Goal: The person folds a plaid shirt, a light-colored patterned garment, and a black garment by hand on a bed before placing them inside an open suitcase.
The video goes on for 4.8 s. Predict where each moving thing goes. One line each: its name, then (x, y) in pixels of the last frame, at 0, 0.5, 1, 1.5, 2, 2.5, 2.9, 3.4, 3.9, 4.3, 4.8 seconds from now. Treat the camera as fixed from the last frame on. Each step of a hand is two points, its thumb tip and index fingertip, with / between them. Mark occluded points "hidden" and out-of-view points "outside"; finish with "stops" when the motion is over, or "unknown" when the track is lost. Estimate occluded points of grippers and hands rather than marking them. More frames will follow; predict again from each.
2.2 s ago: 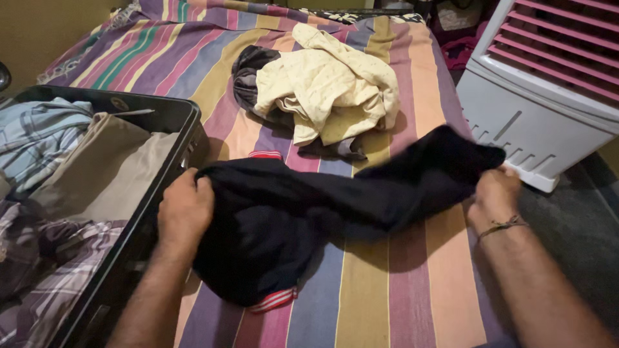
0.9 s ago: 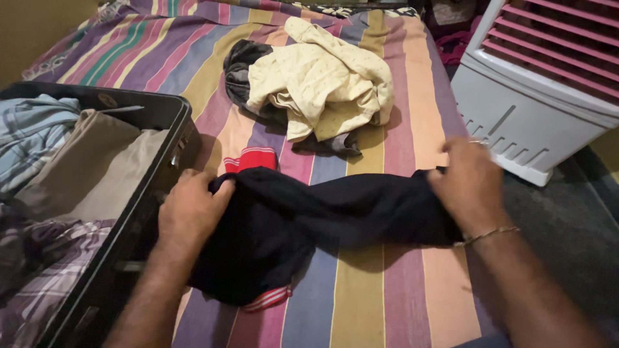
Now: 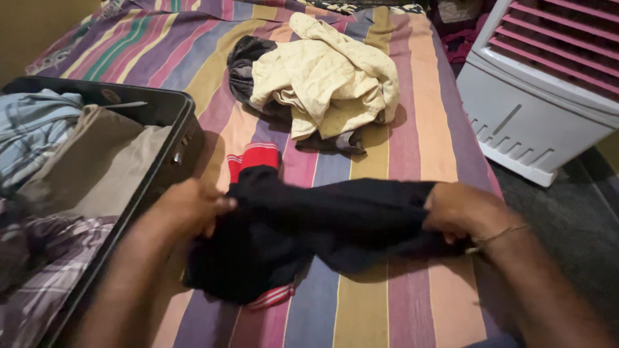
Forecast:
black shirt with red trim: (314, 222) (320, 186) (317, 189) (320, 198) (318, 224) (315, 224) (315, 233) (318, 226) (328, 223) (334, 212) (328, 207)
left hand: (235, 204)/(218, 218) (268, 177)/(225, 130) (293, 275)/(288, 219) (256, 243)/(272, 236) (278, 215)/(273, 207) (267, 239)/(271, 187) (249, 229)/(243, 180) (258, 202)/(238, 173) (255, 200)/(242, 173) (242, 166)/(240, 157) (270, 219)/(244, 157)
right hand: (432, 226)/(442, 230) (401, 163)/(423, 127) (417, 212)/(410, 159) (412, 202)/(426, 201) (375, 208)/(368, 174) (379, 229)/(383, 216) (373, 276)/(392, 283) (385, 208)/(406, 198) (428, 187)/(447, 187) (431, 162)/(469, 141) (414, 182)/(428, 145)

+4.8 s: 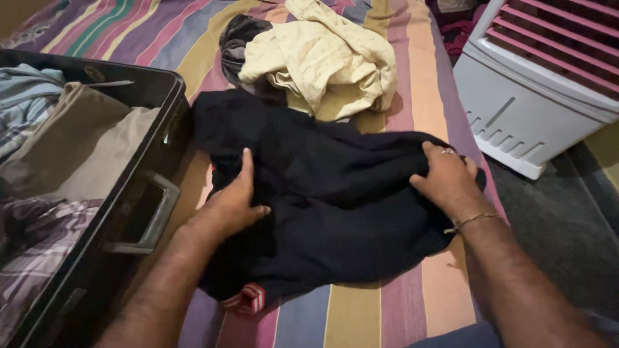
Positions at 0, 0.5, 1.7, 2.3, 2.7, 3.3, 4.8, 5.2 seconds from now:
black shirt with red trim: (324, 203) (326, 207) (296, 227) (311, 226) (315, 218) (308, 217) (310, 204) (307, 220)
left hand: (265, 214)/(240, 151) (291, 243)/(279, 231) (216, 286)/(214, 271) (274, 291)/(270, 216) (273, 309)/(272, 213) (276, 307)/(272, 213) (244, 257)/(268, 219) (243, 293)/(241, 281)
right hand: (411, 180)/(426, 144) (410, 194)/(425, 159) (436, 225)/(437, 200) (420, 167)/(419, 183) (418, 146)/(419, 143) (379, 239)/(388, 227) (411, 265)/(400, 221) (417, 256)/(411, 245)

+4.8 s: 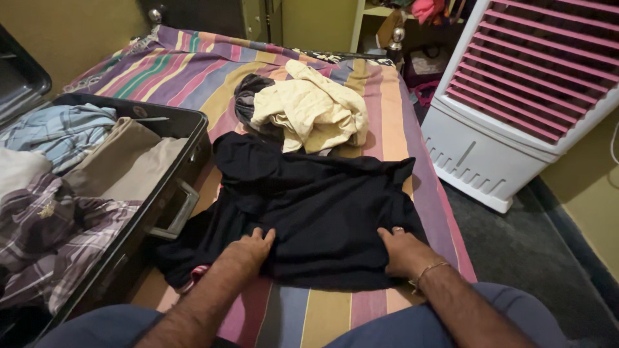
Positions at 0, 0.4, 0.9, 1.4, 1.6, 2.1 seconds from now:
black shirt with red trim: (305, 217) (303, 228) (301, 235) (309, 237) (298, 226) (304, 234)
left hand: (248, 265)/(269, 232) (249, 289)/(247, 282) (246, 212)/(209, 191) (279, 179)/(254, 176) (232, 149)/(219, 146) (250, 201)/(227, 190)
right hand: (390, 266)/(380, 230) (394, 256)/(389, 248) (369, 212)/(392, 183) (370, 189)/(384, 181) (387, 178)/(391, 178) (380, 184)/(382, 185)

